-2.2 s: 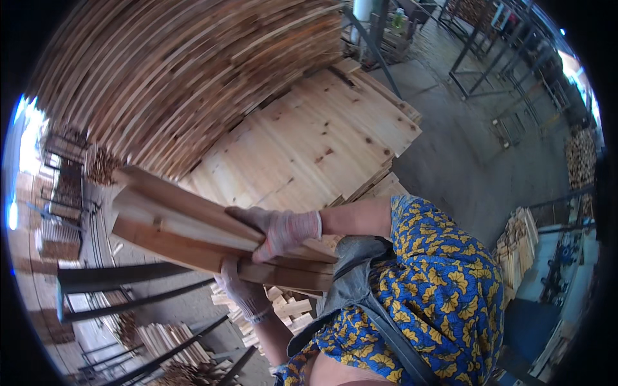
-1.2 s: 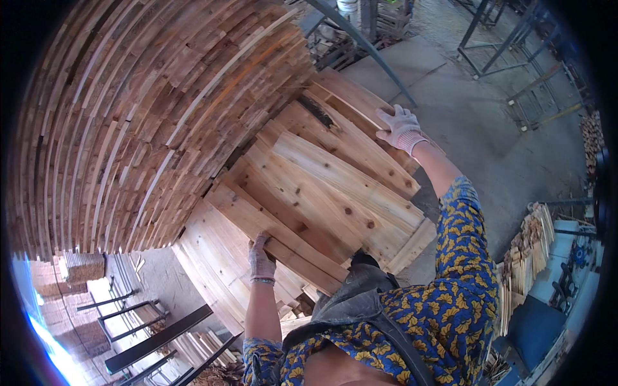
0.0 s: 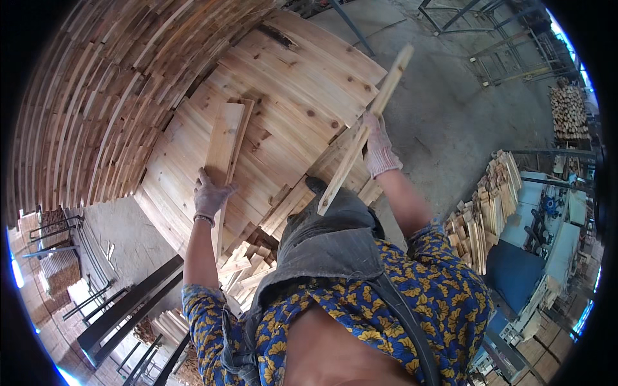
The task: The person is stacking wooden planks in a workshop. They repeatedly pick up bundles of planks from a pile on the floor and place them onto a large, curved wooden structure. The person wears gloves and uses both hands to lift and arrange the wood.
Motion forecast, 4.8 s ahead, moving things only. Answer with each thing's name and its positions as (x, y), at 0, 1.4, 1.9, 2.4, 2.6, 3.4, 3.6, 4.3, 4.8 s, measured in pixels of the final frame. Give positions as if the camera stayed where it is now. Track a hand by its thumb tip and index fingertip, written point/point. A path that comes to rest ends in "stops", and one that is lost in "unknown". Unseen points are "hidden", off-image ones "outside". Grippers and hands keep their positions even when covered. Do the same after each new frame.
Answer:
bundle of wooden planks: (225, 159) (261, 241) (215, 269) (230, 199) (221, 192) (174, 156) (170, 152) (169, 165) (190, 221)
wooden plank: (367, 128) (381, 106) (289, 63) (285, 85) (288, 83) (265, 71) (244, 63) (243, 58) (243, 58)
wooden plank: hidden hidden hidden hidden hidden (228, 189) (228, 189) (228, 189) (270, 133)
left hand: (231, 185)/(200, 169) (253, 250)/(253, 245) (223, 259)/(214, 263) (238, 207)/(215, 189) (227, 200)/(205, 181) (170, 160)/(166, 152) (162, 170)/(153, 150) (165, 174)/(151, 159) (198, 238)/(166, 215)
right hand: (367, 119)/(368, 115) (377, 77)/(381, 87) (308, 76)/(301, 44) (314, 93)/(302, 68) (318, 95)/(307, 69) (303, 72)/(284, 52) (268, 58)/(245, 51) (240, 154)/(215, 149) (303, 123)/(272, 110)

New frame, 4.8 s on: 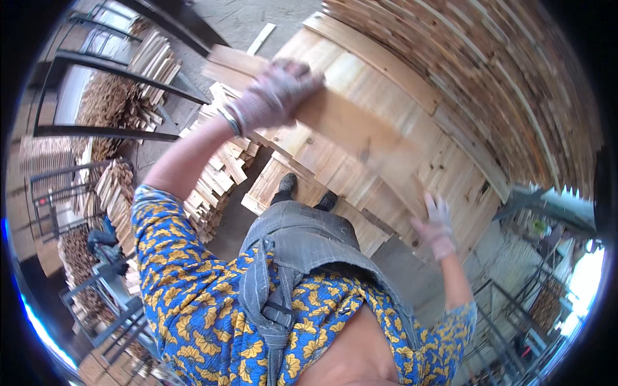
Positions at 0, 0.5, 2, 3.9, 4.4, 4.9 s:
bundle of wooden planks: (314, 108) (305, 153) (283, 133) stops
bundle of wooden planks: hidden hidden (194, 156) (210, 156) (224, 164) (219, 160)
left hand: (291, 119)/(322, 77) (301, 161)/(321, 134) (208, 221)/(212, 224) (223, 183)/(227, 186) (260, 204)/(264, 206) (229, 193)/(229, 199)
right hand: (413, 222)/(427, 192) (420, 233)/(433, 201) (255, 170)/(268, 176) (244, 149)/(248, 158) (279, 166)/(286, 177) (229, 166)/(229, 151)

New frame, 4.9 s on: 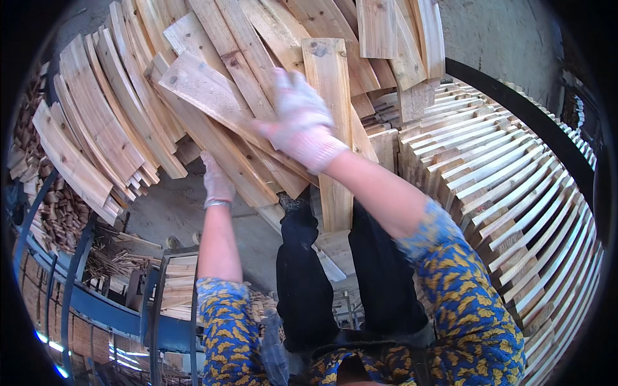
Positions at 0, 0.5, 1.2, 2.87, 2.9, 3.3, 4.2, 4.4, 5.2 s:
bundle of wooden planks: (266, 125) (270, 118) (267, 124) outside outside (473, 339) (467, 347) stops
wooden plank: hidden hidden hidden hidden hidden outside (551, 344) stops
wooden plank: hidden hidden hidden hidden hidden hidden (489, 380) (495, 367) (524, 361)
left hand: (216, 153)/(206, 151) (228, 148)/(237, 146) (223, 143)/(237, 136) outside outside (492, 379)/(497, 364) (532, 330)/(567, 303) (535, 333)/(571, 307) unknown
right hand: (263, 120)/(285, 71) (291, 187)/(301, 135) (314, 110)/(304, 106) outside outside (463, 344)/(467, 337) (490, 352)/(499, 348) (503, 334)/(505, 328) (531, 325)/(530, 318)

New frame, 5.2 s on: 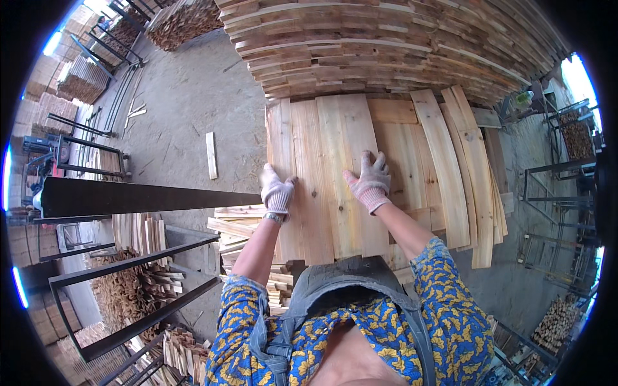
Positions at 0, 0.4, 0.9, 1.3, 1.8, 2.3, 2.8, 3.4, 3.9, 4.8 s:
bundle of wooden planks: (468, 174) (468, 174) (468, 174) (468, 174) (468, 174) (468, 174) (468, 174) (472, 175) (474, 168) (483, 173)
wooden plank: (282, 179) (281, 177) (294, 169) stops
wooden plank: (364, 174) (367, 169) (378, 182) (378, 182) (378, 182) (378, 182) hidden hidden hidden hidden
wooden plank: (444, 166) (444, 166) (449, 153) (399, 185) (397, 177) stops
wooden plank: hidden hidden hidden (466, 184) (446, 180) (392, 179) (352, 190) stops
wooden plank: hidden hidden hidden hidden hidden (429, 166) (419, 161) (397, 171) stops
left hand: (293, 179)/(266, 165) (292, 171)/(268, 155) (342, 198)/(310, 167) (334, 197)/(301, 166) unknown
right hand: (347, 171)/(368, 149) (346, 170)/(367, 143) (433, 176)/(447, 156) (386, 170)/(396, 157) (449, 176)/(453, 157) (390, 171)/(397, 160) (412, 180)/(429, 162) (458, 197)/(470, 170) (459, 194)/(472, 165) (445, 159)/(458, 140)

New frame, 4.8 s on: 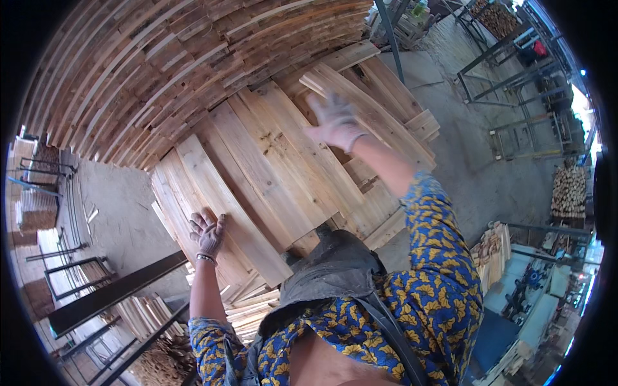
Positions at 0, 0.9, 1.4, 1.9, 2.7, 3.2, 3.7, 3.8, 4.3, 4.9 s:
bundle of wooden planks: (372, 114) (372, 110) (356, 113) (372, 99) hidden hidden hidden hidden hidden hidden
left hand: (225, 214)/(203, 209) (231, 212)/(207, 206) (228, 213)/(205, 208) (228, 213)/(206, 209) (243, 270)/(243, 254) (275, 317)/(280, 311) (259, 282)/(265, 277) (255, 279)/(261, 275) (256, 289)/(256, 288) (251, 290)/(255, 286)
right hand: (318, 126)/(324, 98) (372, 117)/(379, 85) (351, 119)/(359, 88) (363, 93)/(374, 78) (219, 277)/(215, 275) (259, 284)/(270, 284) (239, 245)/(251, 246) (238, 243)/(248, 246) (258, 266)/(264, 264) (251, 260)/(259, 256)

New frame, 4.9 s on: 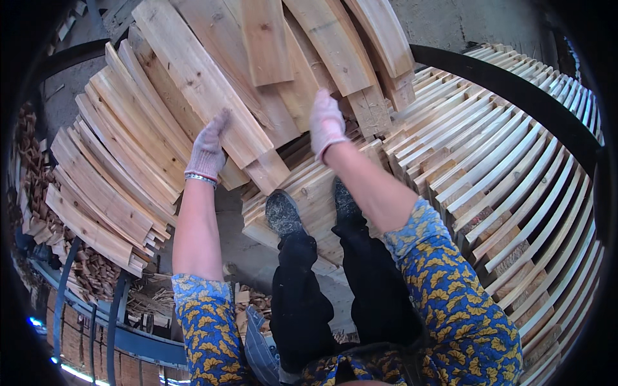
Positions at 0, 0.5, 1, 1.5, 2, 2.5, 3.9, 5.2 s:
bundle of wooden planks: (232, 87) (232, 74) (231, 83) (235, 314) hidden hidden hidden hidden
left hand: (220, 110)/(227, 109) (221, 107)/(225, 101) (232, 114)/(238, 101) (253, 244)/(267, 216) (280, 343)/(295, 311) unknown
right hand: (315, 97)/(316, 107) (255, 58)/(298, 47) (251, 47)/(268, 51) (305, 186)/(305, 168) (322, 294)/(299, 267) unknown

